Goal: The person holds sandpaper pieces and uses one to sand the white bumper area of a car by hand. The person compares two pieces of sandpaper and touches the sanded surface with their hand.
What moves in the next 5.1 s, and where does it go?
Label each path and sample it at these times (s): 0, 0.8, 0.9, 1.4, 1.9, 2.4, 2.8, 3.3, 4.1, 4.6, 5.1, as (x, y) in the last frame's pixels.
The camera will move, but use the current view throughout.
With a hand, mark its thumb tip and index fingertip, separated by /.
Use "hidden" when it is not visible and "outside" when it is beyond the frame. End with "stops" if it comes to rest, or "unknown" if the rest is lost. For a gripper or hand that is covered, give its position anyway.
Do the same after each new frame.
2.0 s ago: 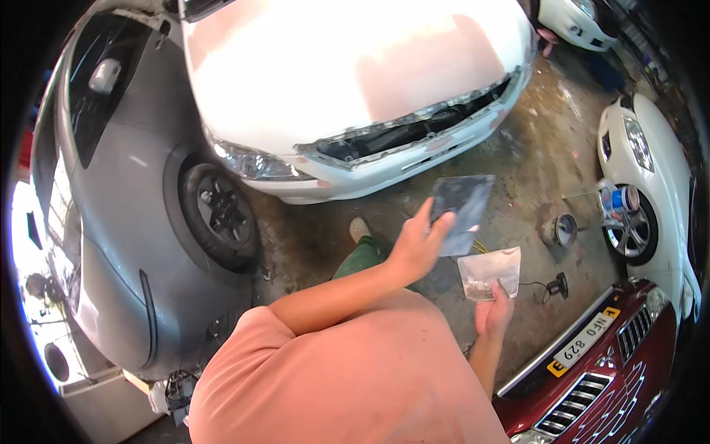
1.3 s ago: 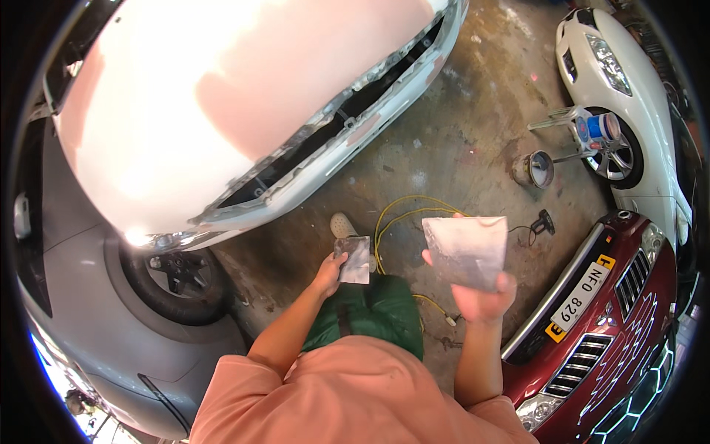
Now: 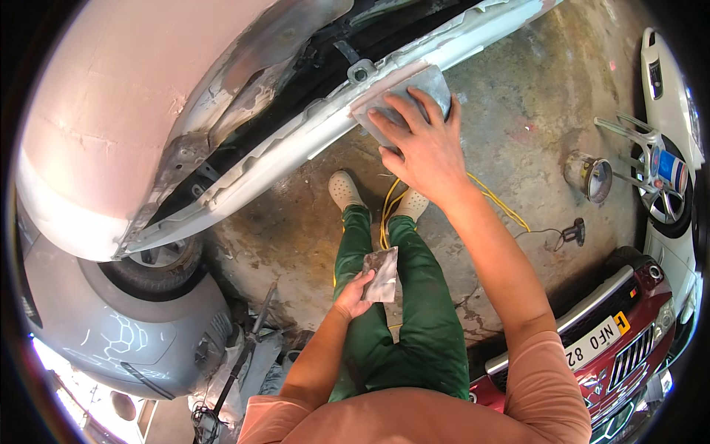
dark gray metal filler spreader: (380, 275) (380, 276) (380, 277) (380, 275) (379, 274) (379, 275) (376, 259) (420, 209) (391, 251) (369, 279) (365, 280)
light gray flexible filler spreader: (402, 105) (387, 108) (391, 113) (404, 112) (409, 105) (425, 102) (442, 134) (483, 240) (500, 188) (432, 87) (434, 88)
left hand: (372, 271)/(379, 266) (372, 272)/(378, 267) (372, 272)/(378, 267) (373, 271)/(379, 266) (372, 270)/(379, 266) (372, 270)/(376, 265) (366, 257)/(371, 250) (411, 201)/(411, 188) (382, 246)/(382, 235) (361, 276)/(363, 270) (361, 275)/(354, 268)
right hand: (389, 150)/(377, 117) (376, 152)/(359, 121) (380, 157)/(363, 127) (392, 153)/(379, 122) (397, 148)/(383, 116) (412, 140)/(400, 107) (426, 170)/(424, 133) (473, 277)/(471, 240) (498, 214)/(494, 174) (415, 135)/(405, 98) (422, 129)/(409, 97)

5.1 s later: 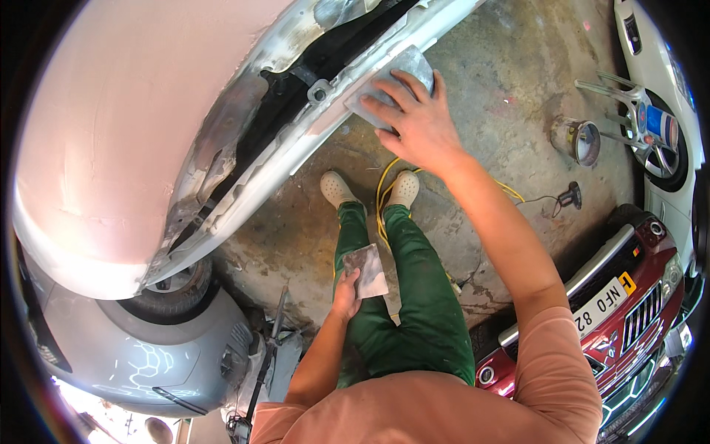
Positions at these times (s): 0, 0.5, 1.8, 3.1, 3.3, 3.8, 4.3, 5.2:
light gray flexible filler spreader: (390, 89) (395, 81) (382, 103) (363, 140) (349, 137) (402, 94) (341, 147) (354, 179)
left hand: (359, 269)/(353, 262) (358, 269)/(358, 262) (357, 269)/(355, 263) (345, 269)/(345, 263) (345, 268)/(344, 262) (344, 270)/(344, 263) (347, 268)/(347, 263) (344, 264)/(342, 257)
right hand: (386, 130)/(368, 104) (389, 121)/(373, 93) (366, 139)/(357, 112) (338, 169)/(337, 139) (324, 170)/(324, 141) (373, 114)/(380, 84) (310, 176)/(315, 148) (335, 214)/(336, 181)

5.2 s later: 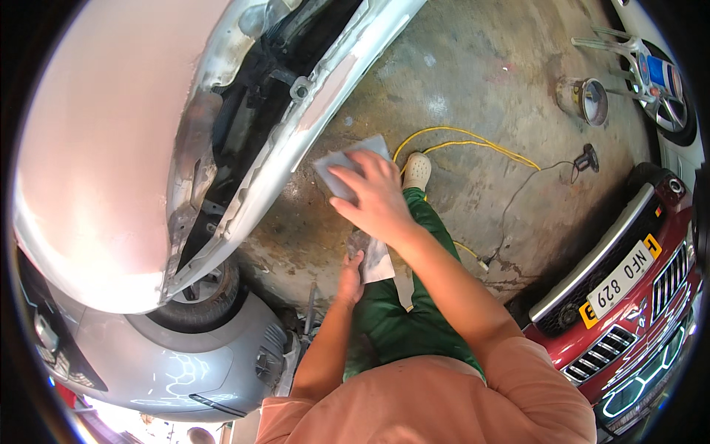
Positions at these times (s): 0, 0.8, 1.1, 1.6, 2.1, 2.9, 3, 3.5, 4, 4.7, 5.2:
dark gray metal filler spreader: (373, 258) (391, 256) (373, 269) (350, 275) (343, 274) (347, 275) (348, 276) (351, 276) (339, 261) (349, 250) (331, 262)
light gray flexible filler spreader: (352, 166) (448, 167) (384, 104) (366, 97) (347, 138) (336, 140) (350, 125) (334, 137) (439, 221) (441, 184) (386, 84)
left hand: (361, 252)/(359, 246) (382, 250)/(380, 238) (364, 266)/(364, 262) (343, 272)/(344, 267) (336, 271)/(339, 266) (339, 272)/(342, 267) (340, 272)/(343, 268) (343, 272)/(344, 267) (325, 260)/(331, 248) (334, 252)/(334, 234) (321, 264)/(319, 252)
right hand: (338, 203)/(334, 171) (442, 192)/(444, 158) (355, 130)/(360, 96) (334, 115)/(342, 85) (323, 165)/(337, 131) (321, 172)/(321, 140) (334, 154)/(342, 119) (319, 166)/(320, 139) (441, 246)/(439, 211) (445, 202)/(446, 173) (388, 70)/(387, 66)

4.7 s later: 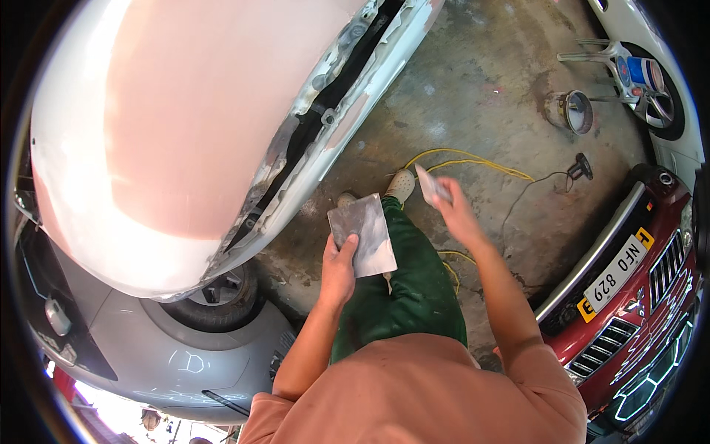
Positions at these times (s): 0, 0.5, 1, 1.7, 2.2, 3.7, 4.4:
dark gray metal filler spreader: (364, 235) (349, 252) (354, 252) (354, 261) (341, 300) (289, 412) (285, 401)
light gray flexible filler spreader: (433, 186) (390, 114) (377, 132) (367, 190) (385, 322) (342, 400) (312, 440)
left hand: (353, 235)/(353, 224) (341, 253)/(339, 246) (346, 252)/(346, 245) (344, 261)/(345, 254) (328, 304)/(331, 289) (283, 416)/(281, 403) (278, 404)/(278, 393)
right hand: (436, 199)/(436, 178) (390, 103)/(390, 100) (376, 122)/(377, 119) (365, 184)/(365, 172) (393, 332)/(385, 324) (363, 401)/(334, 404) (321, 433)/(297, 443)

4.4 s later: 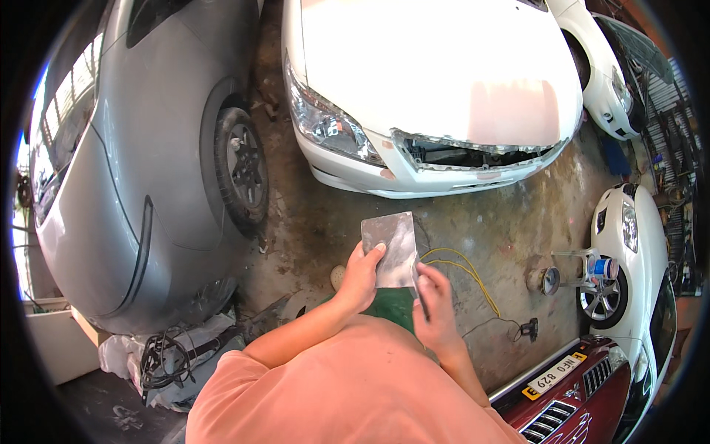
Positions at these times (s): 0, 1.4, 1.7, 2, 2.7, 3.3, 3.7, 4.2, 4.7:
dark gray metal filler spreader: (390, 250) (335, 50) (316, 103) (313, 111) (324, 100) (327, 103) (326, 103) (322, 99) (328, 103)
light gray flexible filler spreader: (422, 295) (417, 222) (398, 210) (408, 186) (396, 158) (397, 159) (398, 159) (395, 152) (400, 151)
left hand: (382, 246)/(386, 239) (315, 42)/(324, 39) (305, 93)/(318, 94) (305, 99)/(313, 92) (312, 102)/(318, 89) (314, 102)/(318, 98) (312, 102)/(317, 100) (308, 101)/(311, 95) (315, 103)/(319, 94)
right hand: (421, 300)/(419, 278) (438, 227)/(424, 216) (439, 225)/(413, 199) (388, 195)/(413, 181) (378, 163)/(383, 153) (380, 166)/(385, 156) (381, 165)/(386, 155) stops

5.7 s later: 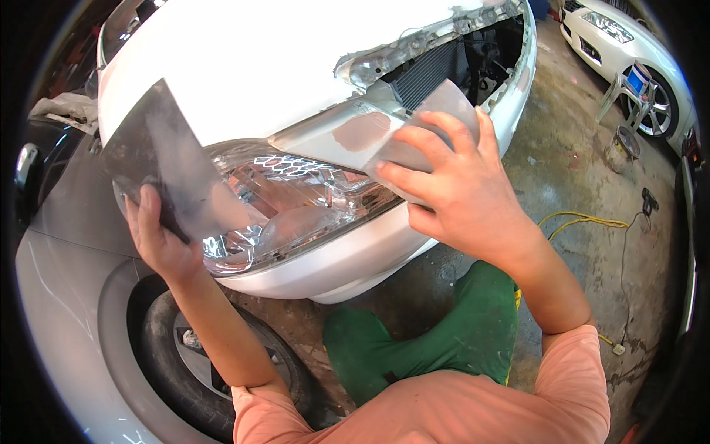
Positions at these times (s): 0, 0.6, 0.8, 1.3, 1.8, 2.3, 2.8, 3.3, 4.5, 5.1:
dark gray metal filler spreader: (172, 166) (186, 159) (185, 159) (185, 162) (179, 165) (176, 164) (176, 164) (170, 165) (448, 267) (502, 224)
light gray flexible filler spreader: (425, 142) (414, 111) (408, 109) (424, 148) (414, 169) (410, 119) (428, 133) (419, 165) (502, 271) (529, 248)
left hand: (146, 197)/(142, 171) (163, 189)/(154, 163) (160, 188)/(156, 165) (163, 190)/(154, 164) (161, 194)/(150, 168) (149, 193)/(150, 166) (160, 194)/(142, 167) (163, 193)/(143, 167) (440, 269)/(431, 253) (498, 247)/(490, 226)
right hand: (421, 199)/(398, 175) (402, 168)/(389, 130) (393, 164)/(385, 131) (431, 205)/(428, 147) (425, 230)/(410, 178) (401, 178)/(382, 142) (424, 192)/(405, 152) (441, 227)/(413, 188) (502, 304)/(497, 272) (525, 265)/(520, 249)

